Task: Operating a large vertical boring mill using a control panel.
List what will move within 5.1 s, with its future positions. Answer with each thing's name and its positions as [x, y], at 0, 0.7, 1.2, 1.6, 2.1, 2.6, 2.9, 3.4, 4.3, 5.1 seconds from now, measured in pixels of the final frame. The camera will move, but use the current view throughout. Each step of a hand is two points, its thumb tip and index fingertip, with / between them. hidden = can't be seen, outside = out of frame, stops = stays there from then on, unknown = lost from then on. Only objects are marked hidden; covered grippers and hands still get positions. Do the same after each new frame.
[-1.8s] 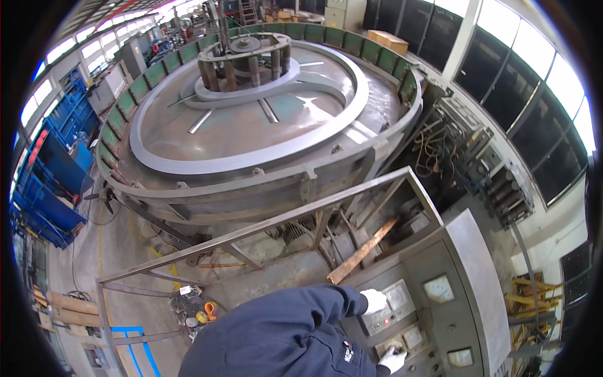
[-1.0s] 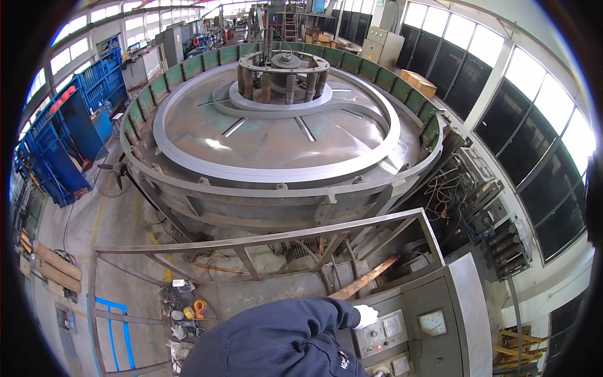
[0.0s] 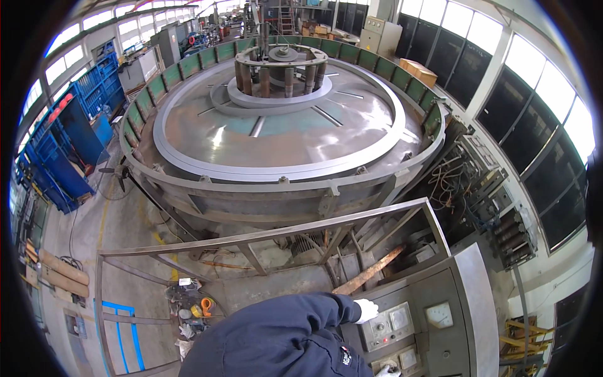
black rotary control knob: hidden hidden hidden hidden hidden [397, 362] [392, 367] [390, 373] stops
left hand: [369, 318]/[370, 316] [363, 301]/[365, 299] [340, 300]/[341, 296] [323, 312]/[323, 306] [312, 303]/[314, 300] [314, 316]/[315, 309] [331, 321]/[333, 315] [357, 313]/[362, 306] [367, 320]/[372, 313] [369, 324]/[378, 316]
right hand: [390, 367]/[398, 372] [394, 365]/[402, 372] [395, 349]/[404, 353] [393, 341]/[401, 345] [395, 343]/[402, 346] [393, 361]/[402, 363] [389, 364]/[397, 366] [388, 370]/[396, 372] stops

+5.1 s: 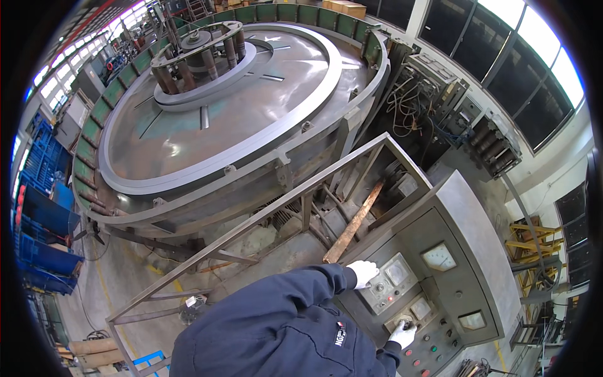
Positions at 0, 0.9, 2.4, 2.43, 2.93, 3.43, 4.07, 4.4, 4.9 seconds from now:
black rotary control knob: [407, 326] [409, 324] [398, 315] [399, 316] [400, 319] [405, 324] stops
left hand: [369, 286]/[375, 274] [366, 280]/[370, 272] [359, 279]/[371, 265] [359, 279]/[371, 265] [363, 283]/[373, 272] [368, 287]/[372, 279] [372, 287]/[377, 278] [374, 288]/[378, 279] [377, 287]/[378, 282]
right hand: [404, 323]/[411, 324] [406, 322]/[412, 322] [396, 313]/[400, 317] [396, 313]/[400, 317] [397, 315]/[402, 318] [400, 321]/[408, 323] stops

